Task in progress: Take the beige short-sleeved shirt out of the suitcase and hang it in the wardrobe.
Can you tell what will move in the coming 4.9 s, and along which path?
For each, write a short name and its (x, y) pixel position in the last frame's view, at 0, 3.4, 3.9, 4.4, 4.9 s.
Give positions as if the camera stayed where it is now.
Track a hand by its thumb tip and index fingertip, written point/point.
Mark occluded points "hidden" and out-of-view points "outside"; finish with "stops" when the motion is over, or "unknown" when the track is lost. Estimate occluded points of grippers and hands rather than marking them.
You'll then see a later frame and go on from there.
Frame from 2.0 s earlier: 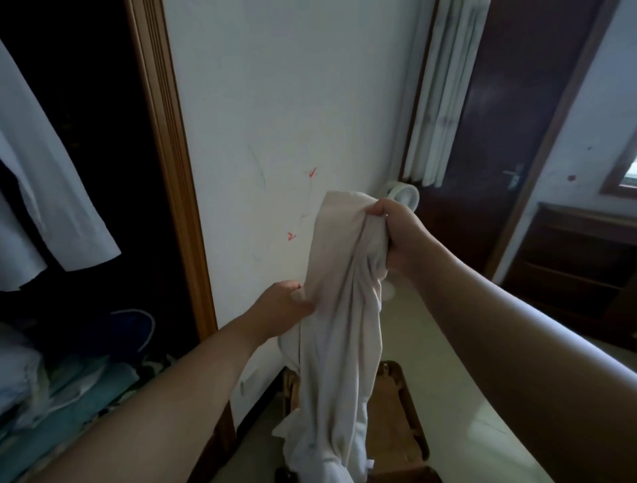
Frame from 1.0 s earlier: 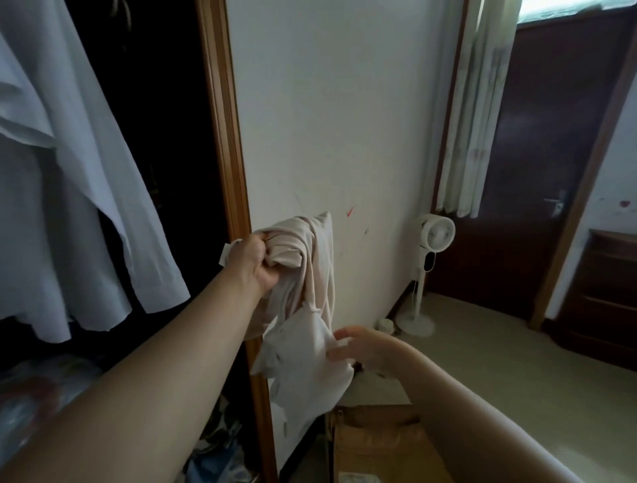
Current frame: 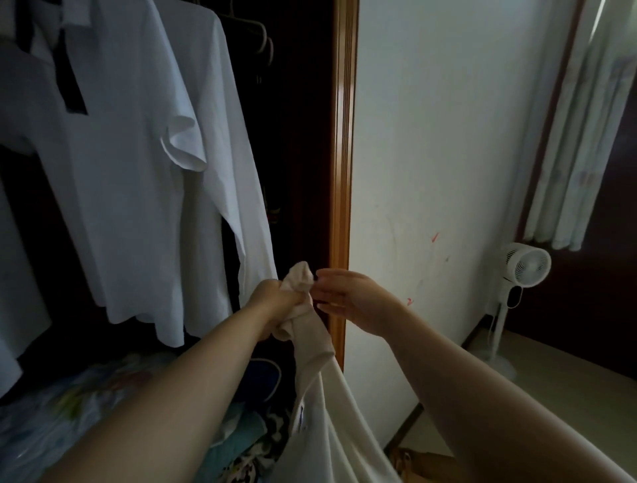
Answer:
beige short-sleeved shirt: (323, 408) outside (39, 278) (112, 341) (185, 412)
light blue clothes hanger: hidden outside outside (66, 171) (122, 245)
left hand: (311, 290)/(301, 295) outside (0, 159)/outside (111, 202)/(83, 206) (120, 312)/(126, 308)
right hand: (319, 282)/(312, 277) outside (51, 52)/(33, 61) (103, 236)/(133, 225) (195, 309)/(210, 292)

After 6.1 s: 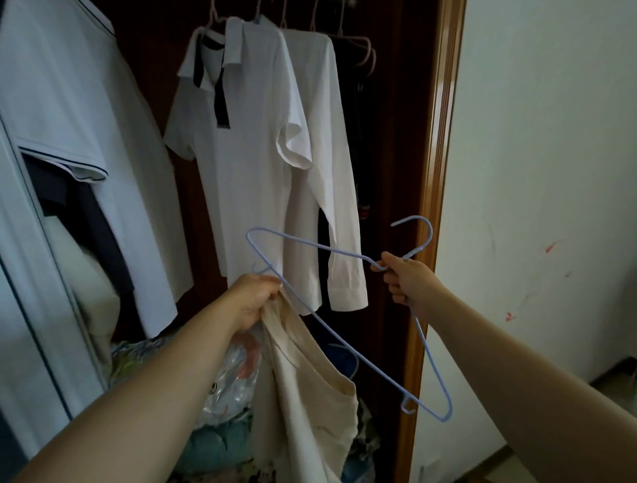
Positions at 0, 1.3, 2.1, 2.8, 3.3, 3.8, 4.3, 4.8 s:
beige short-sleeved shirt: (304, 393) (302, 376) (304, 359) (286, 345) (289, 348) (315, 344) (311, 319) (296, 269)
light blue clothes hanger: (358, 294) (359, 291) (361, 258) (327, 236) (289, 233) (319, 216) (306, 169) (246, 113)
left hand: (279, 291)/(287, 286) (323, 256)/(320, 257) (319, 232)/(316, 236) (284, 211)/(274, 216) (240, 231)/(237, 228) (284, 219)/(274, 221) (215, 199)/(212, 199) (202, 147)/(207, 157)
right hand: (384, 254)/(371, 270) (363, 255)/(357, 273) (388, 298)/(386, 304) (368, 314)/(370, 321) (403, 283)/(404, 282) (373, 232)/(361, 237) (378, 184)/(374, 187) (320, 119)/(326, 115)

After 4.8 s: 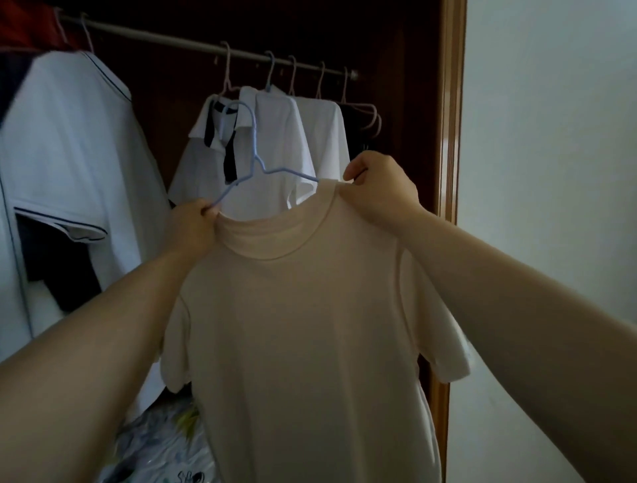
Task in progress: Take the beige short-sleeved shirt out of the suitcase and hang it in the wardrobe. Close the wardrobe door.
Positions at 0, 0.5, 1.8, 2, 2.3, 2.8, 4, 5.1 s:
beige short-sleeved shirt: (309, 339) (274, 242) (193, 204) (192, 218) stops
light blue clothes hanger: (259, 174) (235, 84) (172, 83) (170, 84) (176, 81) (176, 81) (176, 81) hidden
frosted glass sliding wardrobe door: (50, 402) (50, 402) (50, 402) (50, 402) (50, 402) (50, 402) outside (71, 220)
left hand: (211, 206)/(214, 215) (248, 163)/(243, 152) (209, 157)/(198, 148) (206, 157)/(197, 148) (158, 172)/(162, 165) outside outside (167, 233)/(181, 209)
right hand: (338, 181)/(343, 177) (309, 94)/(296, 98) (202, 92)/(205, 90) (215, 100)/(218, 97) (203, 127)/(199, 113) (67, 210)/(73, 204) (38, 313)/(64, 311) (210, 292)/(210, 284)

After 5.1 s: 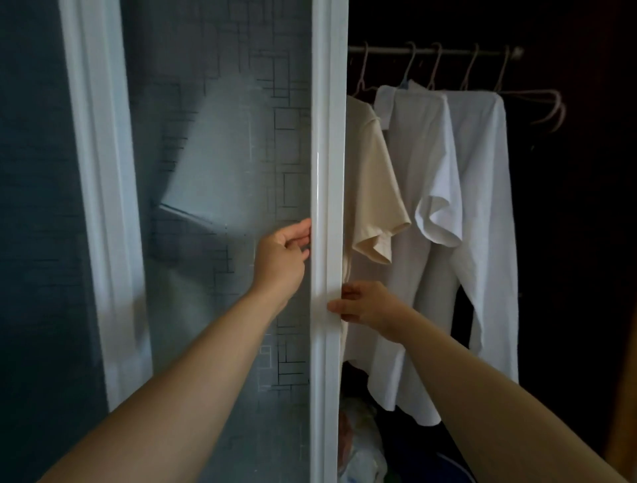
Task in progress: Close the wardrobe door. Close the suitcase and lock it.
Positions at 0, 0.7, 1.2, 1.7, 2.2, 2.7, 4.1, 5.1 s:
frosted glass sliding wardrobe door: (224, 239) (273, 238) (322, 228) (363, 220) (402, 210) (419, 217) outside outside
left hand: (295, 243)/(309, 220) (385, 248)/(398, 224) (452, 247)/(474, 228) (496, 245)/(513, 235) (547, 243)/(563, 235) (570, 247)/(571, 241) outside outside
right hand: (328, 306)/(328, 297) (414, 307)/(410, 298) (467, 285)/(487, 297) (499, 297)/(528, 274) (556, 290)/(591, 279) (582, 294)/(615, 286) outside outside

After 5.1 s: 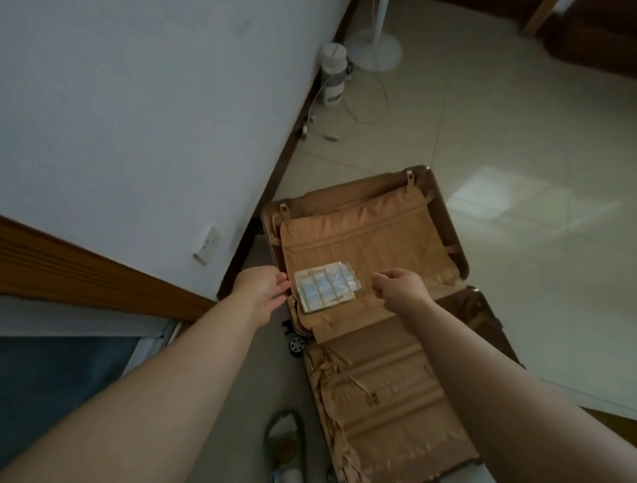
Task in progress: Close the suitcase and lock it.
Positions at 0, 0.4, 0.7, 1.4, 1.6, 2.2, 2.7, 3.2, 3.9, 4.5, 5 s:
hard-shell suitcase with tan lining: (383, 319) (383, 319) (383, 319) (371, 274) (378, 272) (393, 268) (395, 274) (423, 262) (455, 274) (437, 270) (435, 275)
left hand: (279, 277)/(281, 273) (286, 277)/(286, 280) (286, 272)/(283, 277) (279, 261)/(279, 261) (283, 259)/(286, 259) (300, 265)/(300, 255) (298, 277)/(295, 264) (319, 246)/(319, 233) (327, 251)/(333, 252) (310, 252)/(312, 243) (313, 256)/(314, 242)
right hand: (373, 273)/(373, 279) (339, 278)/(339, 282) (333, 279)/(333, 281) (328, 260)/(327, 259) (336, 256)/(335, 254) (351, 208)/(350, 202) (358, 192)/(354, 188) (407, 197)/(408, 190) (420, 302)/(422, 296) (404, 286)/(405, 276) (404, 313)/(394, 280)

